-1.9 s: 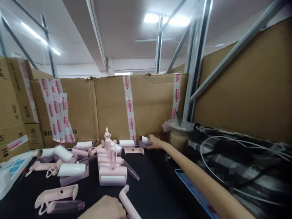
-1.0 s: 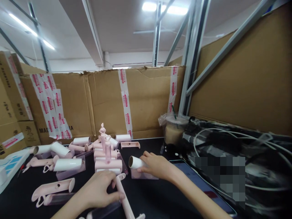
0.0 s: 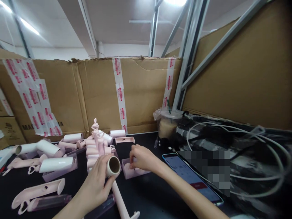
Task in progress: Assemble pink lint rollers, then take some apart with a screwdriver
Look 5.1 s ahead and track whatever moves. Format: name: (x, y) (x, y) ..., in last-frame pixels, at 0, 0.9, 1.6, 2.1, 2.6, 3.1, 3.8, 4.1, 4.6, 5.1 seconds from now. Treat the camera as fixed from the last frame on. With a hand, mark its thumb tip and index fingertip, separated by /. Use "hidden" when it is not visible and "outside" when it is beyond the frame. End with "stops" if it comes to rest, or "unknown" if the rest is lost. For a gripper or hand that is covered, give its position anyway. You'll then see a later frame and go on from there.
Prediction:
white lint roll: (112, 167) (113, 172) (112, 173) (103, 162) (107, 172) (108, 170) (107, 164) (109, 165) (106, 168) (103, 169)
round pink end cap: (128, 167) (117, 170) (115, 169) (114, 167) (113, 165) (112, 163) (95, 153) (94, 154) (92, 156) hidden
round pink end cap: hidden hidden hidden (140, 168) (132, 153) (119, 178) (121, 170) (119, 173) (118, 180) (118, 184)
left hand: (113, 173)/(115, 157) (113, 178)/(121, 162) (115, 178)/(117, 159) (106, 166)/(97, 148) (109, 166)/(106, 151) (112, 176)/(111, 153) (98, 151)/(100, 153) (100, 153)/(100, 155) (97, 155)/(96, 160) (95, 157)/(91, 155)
right hand: (131, 166)/(132, 163) (121, 165)/(122, 164) (119, 164)/(117, 159) (140, 159)/(145, 159) (130, 152)/(134, 153) (122, 175)/(111, 165) (123, 169)/(121, 161) (122, 169)/(118, 161) (123, 177)/(121, 169) (117, 185)/(119, 173)

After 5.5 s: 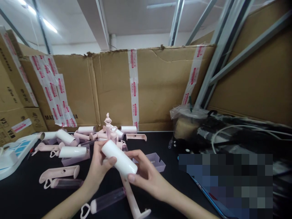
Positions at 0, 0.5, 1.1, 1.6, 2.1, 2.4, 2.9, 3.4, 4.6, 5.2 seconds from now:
white lint roll: (120, 159) (147, 130) (132, 151) (133, 148) (124, 164) (124, 168) (124, 173) (126, 175) (123, 188) (123, 188)
pink roller frame with handle: (131, 200) (132, 194) (125, 165) (128, 164) (125, 177) (126, 182) (126, 186) (130, 191) (133, 203) (132, 203)
round pink end cap: hidden hidden hidden hidden hidden (139, 165) (140, 174) (142, 171) (138, 179) (138, 176)
left hand: (115, 151)/(108, 142) (117, 204)/(126, 188) (127, 174)/(125, 159) (122, 168)/(124, 157) (122, 161)/(124, 155) (120, 165)/(125, 159) (121, 170)/(124, 164) (123, 171)/(127, 167) (127, 185)/(133, 186) (127, 188)/(135, 183)
right hand: (129, 175)/(126, 156) (160, 134)/(153, 134) (142, 148)/(138, 148) (148, 141)/(137, 144) (138, 151)/(138, 158) (135, 157)/(145, 164) (139, 168)/(149, 163) (137, 161)/(152, 164) (134, 174)/(142, 183) (132, 170)/(146, 176)

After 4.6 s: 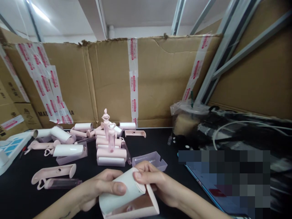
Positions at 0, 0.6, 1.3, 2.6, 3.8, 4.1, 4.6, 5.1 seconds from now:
white lint roll: (122, 191) (122, 191) (119, 200) (108, 168) (114, 162) (114, 164) (115, 168) (130, 160)
pink roller frame with handle: (135, 212) (133, 212) (143, 206) (119, 179) (123, 177) (123, 177) (121, 179) (136, 175)
round pink end cap: (139, 181) (139, 178) (129, 171) hidden hidden hidden hidden hidden
left hand: (127, 188)/(133, 188) (127, 191)/(135, 184) (122, 163)/(139, 201) (119, 142)/(122, 149) (130, 184)/(125, 159) (131, 184)/(125, 162) (130, 185)/(125, 165) (122, 171)/(127, 154)
right hand: (134, 176)/(143, 184) (133, 172)/(148, 177) (126, 166)/(128, 176) (123, 144)/(128, 153) (120, 159)/(125, 161) (120, 160)/(129, 161) (134, 154)/(120, 135) (133, 146)/(132, 145)

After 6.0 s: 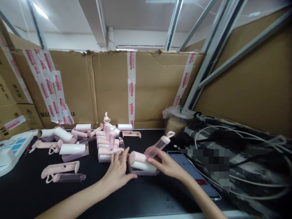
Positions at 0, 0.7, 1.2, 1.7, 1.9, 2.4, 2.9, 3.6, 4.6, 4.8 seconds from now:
white lint roll: (143, 165) (141, 181) (148, 155) (143, 129) (141, 128) (144, 128) stops
translucent purple roller cover: (144, 170) (140, 181) (148, 157) (143, 131) (141, 130) (143, 130) stops
pink roller frame with handle: (141, 158) (139, 170) (149, 146) (144, 125) (141, 125) (143, 124) stops
translucent handle with heart loop: hidden (124, 151) (124, 151) (124, 151) (124, 151) (131, 150) (122, 178) (121, 156) (119, 158) (119, 158)
pink roller frame: (132, 134) (132, 134) (132, 134) (132, 134) (132, 134) (132, 134) (130, 133) (130, 148) (124, 147) (123, 149)
left hand: (135, 176)/(130, 149) (133, 190)/(129, 158) (136, 201)/(126, 156) (137, 206)/(130, 162) (135, 203)/(130, 164) (137, 175)/(131, 180) (124, 154)/(128, 163) (123, 157)/(124, 156) (121, 159)/(123, 156) (121, 159)/(124, 160)
right hand: (147, 157)/(145, 154) (142, 172)/(139, 165) (149, 141)/(147, 142) (142, 121)/(142, 119) (139, 121)/(140, 118) (127, 148)/(128, 145) (134, 135)/(131, 131) (134, 142)/(125, 141) (128, 157)/(124, 142) (127, 159)/(122, 144)

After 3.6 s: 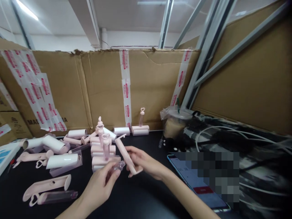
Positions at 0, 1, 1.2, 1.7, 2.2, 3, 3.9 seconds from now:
translucent handle with heart loop: (116, 168) (113, 170) (113, 170) (123, 178) (128, 189) (127, 192) (124, 205)
pink roller frame: (126, 156) (120, 156) (118, 158) (138, 160) (139, 174) (136, 180) (139, 183)
white lint roll: (122, 131) (122, 131) (122, 131) (122, 131) (122, 131) hidden (119, 181)
translucent purple roller cover: (122, 135) (122, 135) (122, 135) (122, 135) (122, 135) (135, 156) (133, 151)
left hand: (118, 170)/(121, 168) (117, 171)/(119, 167) (117, 171)/(120, 171) (127, 193)/(122, 167) (121, 205)/(135, 196) (124, 202)/(130, 201) (124, 180)/(127, 168)
right hand: (130, 151)/(121, 150) (124, 169)/(119, 150) (123, 170)/(117, 153) (138, 159)/(131, 154) (129, 138)/(128, 136) (131, 151)/(132, 145) (130, 147)/(129, 146)

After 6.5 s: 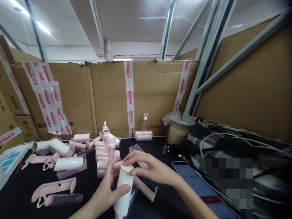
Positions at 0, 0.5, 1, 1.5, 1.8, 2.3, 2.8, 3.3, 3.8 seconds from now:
white lint roll: (124, 190) (124, 186) (124, 187) (126, 184) (123, 176) (120, 172) (118, 171) (119, 171) (145, 167)
round pink end cap: (127, 167) (124, 164) (119, 162) (116, 164) hidden hidden hidden hidden hidden
round pink end cap: hidden hidden hidden hidden (140, 170) (129, 179) (127, 178) (133, 179) hidden
left hand: (128, 184)/(121, 158) (127, 184)/(118, 156) (124, 180)/(121, 161) (122, 170)/(119, 164) (115, 162)/(117, 161) (112, 160)/(113, 163) (111, 160)/(114, 162) (112, 162)/(111, 162) (131, 167)/(129, 151)
right hand: (133, 171)/(125, 162) (132, 170)/(122, 164) (137, 152)/(127, 146) (143, 160)/(142, 156) (144, 169)/(145, 160) (129, 177)/(126, 167) (132, 181)/(129, 175) (129, 185)/(130, 158) (145, 162)/(139, 157)

